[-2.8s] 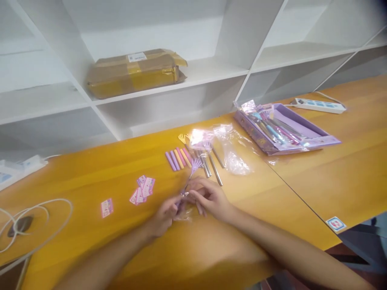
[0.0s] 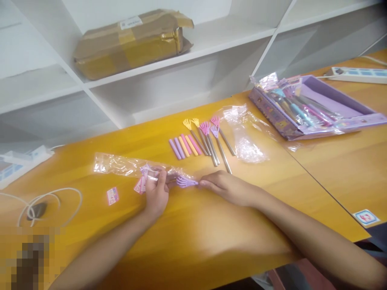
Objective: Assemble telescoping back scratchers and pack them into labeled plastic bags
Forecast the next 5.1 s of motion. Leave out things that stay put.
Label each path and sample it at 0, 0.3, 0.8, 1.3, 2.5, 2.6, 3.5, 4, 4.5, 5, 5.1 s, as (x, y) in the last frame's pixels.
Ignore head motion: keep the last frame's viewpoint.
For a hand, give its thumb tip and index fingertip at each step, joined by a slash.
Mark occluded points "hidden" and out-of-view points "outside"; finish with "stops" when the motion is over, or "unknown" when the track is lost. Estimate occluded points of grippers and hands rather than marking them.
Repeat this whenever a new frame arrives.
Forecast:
purple back scratcher with purple grip: (201, 184) (204, 179) (204, 176) (204, 179) (204, 177) (203, 177) (197, 183) (193, 184) (190, 183) (187, 184) (187, 182)
long clear plastic bag: (139, 168) (144, 165) (149, 165) (155, 167) (155, 171) (156, 170) (132, 175) (135, 169) (137, 167) (138, 162) (141, 162)
left hand: (164, 170)/(166, 172) (166, 169)/(164, 171) (175, 174)/(170, 173) (176, 175)/(178, 174) (181, 181)/(187, 183) (181, 180)/(186, 183) (191, 189)/(188, 188) (188, 186)/(188, 188) (185, 183)/(184, 187) (179, 177)/(180, 188) (173, 173)/(175, 184)
right hand: (202, 184)/(203, 194) (205, 177)/(203, 187) (205, 176)/(204, 186) (204, 178)/(204, 186) (204, 175)/(205, 182) (203, 175)/(203, 182) (198, 184)/(196, 189) (194, 186)/(192, 190) (196, 187)/(197, 194) (194, 194)/(191, 194) (198, 193)/(193, 189)

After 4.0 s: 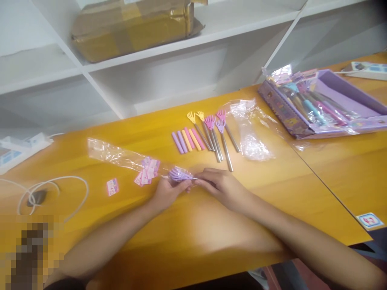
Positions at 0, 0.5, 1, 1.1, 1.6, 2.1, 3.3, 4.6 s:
purple back scratcher with purple grip: (195, 179) (192, 177) (188, 179) (188, 176) (182, 173) (185, 178) (176, 168) (181, 175)
long clear plastic bag: (136, 161) (137, 159) (139, 153) (142, 153) (147, 159) (161, 164) (176, 168) (179, 173)
left hand: (190, 181)/(189, 182) (187, 177)/(185, 181) (181, 171)/(181, 182) (175, 167)/(176, 178) (182, 172)/(181, 175) (196, 187)/(194, 185) (202, 207)/(204, 205) (181, 169)/(196, 175)
right hand: (196, 181)/(194, 184) (198, 182)/(198, 188) (196, 189)/(192, 188) (200, 188)/(194, 183) (204, 183)/(205, 185) (203, 201)/(193, 187) (201, 219)/(195, 195) (211, 209)/(196, 213)

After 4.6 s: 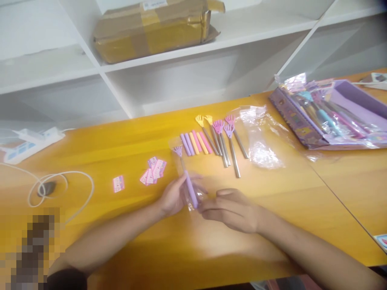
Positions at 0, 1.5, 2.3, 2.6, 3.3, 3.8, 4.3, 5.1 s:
purple back scratcher with purple grip: (187, 176) (186, 172) (183, 172) (182, 172) (181, 169) (183, 169) (185, 166) (188, 175)
long clear plastic bag: (186, 174) (183, 167) (177, 166) (174, 163) (179, 164) (180, 162) (182, 159) (185, 170)
left hand: (188, 171)/(202, 178) (199, 185)/(199, 180) (208, 214)/(201, 190) (209, 209)/(202, 194) (205, 198)/(199, 188) (208, 207)/(204, 193) (207, 196)/(201, 205) (202, 199)/(199, 225)
right hand: (217, 213)/(201, 215) (205, 201)/(203, 200) (205, 191)/(204, 190) (202, 194)/(201, 192) unknown

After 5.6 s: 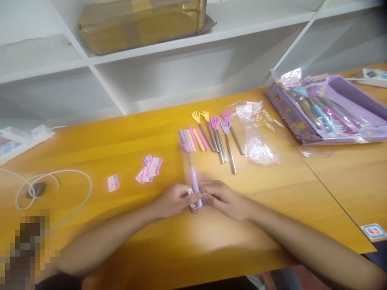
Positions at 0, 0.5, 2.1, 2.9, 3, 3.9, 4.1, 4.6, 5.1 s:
purple back scratcher with purple grip: (192, 170) (193, 165) (179, 187) (178, 206) (178, 206) (177, 217) (177, 220) (182, 222) (180, 229)
long clear plastic bag: (191, 167) (190, 161) (181, 182) (180, 199) (180, 199) (180, 212) (179, 214) (183, 217) (183, 222)
pink label card: (155, 166) (155, 166) (155, 166) hidden hidden (198, 184) (195, 184) (198, 179) (209, 163)
left hand: (201, 194)/(196, 209) (200, 194)/(197, 205) (184, 171)/(178, 167) (183, 186)/(179, 190) (183, 185)/(179, 190) (187, 173)/(192, 173) (188, 177)/(194, 175) (191, 183)/(198, 178) (192, 189)/(191, 165)
right hand: (203, 196)/(198, 212) (198, 196)/(197, 207) (206, 205)/(204, 217) unknown

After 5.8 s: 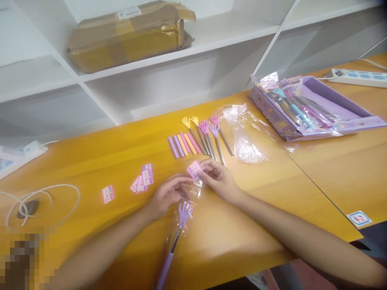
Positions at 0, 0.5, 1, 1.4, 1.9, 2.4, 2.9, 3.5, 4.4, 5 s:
purple back scratcher with purple grip: (174, 244) (175, 235) (175, 236) (175, 236) (175, 235) (179, 236) (174, 240) (167, 236) (173, 234) (217, 172)
long clear plastic bag: (178, 234) (178, 231) (177, 232) (178, 232) (177, 231) (181, 232) (176, 234) (170, 231) (176, 229) (219, 168)
pink label card: (194, 169) (191, 173) (190, 174) (188, 178) (187, 184) (193, 184) (190, 187) (188, 185) (182, 180) (230, 138)
left hand: (184, 195)/(194, 181) (173, 186)/(187, 173) (172, 185)/(187, 170) (173, 185)/(187, 169) (173, 186)/(188, 169) (191, 190)/(195, 184) (188, 186)/(195, 194) (188, 185)/(187, 187) (179, 177)/(183, 180) (168, 175)/(172, 175)
right hand: (200, 171)/(200, 170) (198, 173)/(199, 175) (197, 175)/(196, 172) (196, 179)/(193, 176) (198, 180)/(191, 172) (200, 175)/(195, 170) (196, 188)/(188, 185) (196, 194)/(195, 197) (192, 182)/(198, 195) (223, 150)/(222, 153)

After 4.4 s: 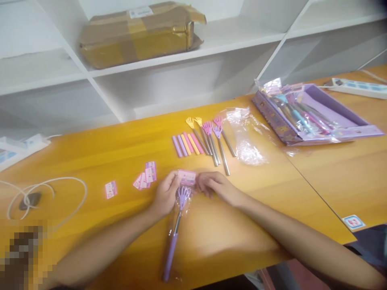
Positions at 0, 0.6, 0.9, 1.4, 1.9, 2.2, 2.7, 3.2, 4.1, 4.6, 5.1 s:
purple back scratcher with purple grip: (176, 230) (221, 171) (321, 99) (314, 117) hidden hidden hidden hidden hidden hidden hidden
long clear plastic bag: (178, 226) (223, 168) (322, 89) (312, 116) hidden hidden hidden hidden hidden hidden hidden
pink label card: (186, 178) (240, 137) (323, 48) hidden hidden hidden hidden hidden hidden hidden hidden
pink back scratcher with metal shaft: (226, 139) (226, 139) (226, 139) (226, 139) (226, 139) (223, 138) (230, 132) (244, 158) (206, 174) (219, 154) (201, 180)
pink handle grip: (198, 143) (198, 143) (198, 143) (198, 143) (198, 143) (198, 143) (198, 143) (198, 143) (199, 152) (211, 150) (186, 188)
left hand: (182, 175)/(186, 178) (172, 173)/(176, 173) (179, 178)/(183, 180) (186, 188)/(190, 190) (187, 194)/(191, 198) (188, 195)/(192, 201) (188, 196)/(193, 202) (190, 202)/(196, 208) (192, 205)/(196, 211) (191, 205)/(196, 210) (185, 181)/(186, 190)
right hand: (195, 181)/(200, 193) (229, 151)/(227, 154) (313, 82)/(316, 86) (272, 105)/(273, 103) (225, 143)/(229, 145) (227, 143)/(233, 148) (226, 142)/(230, 146) (223, 157)/(225, 171) (203, 162)/(208, 162) (212, 156)/(220, 159) (193, 189)/(199, 199)

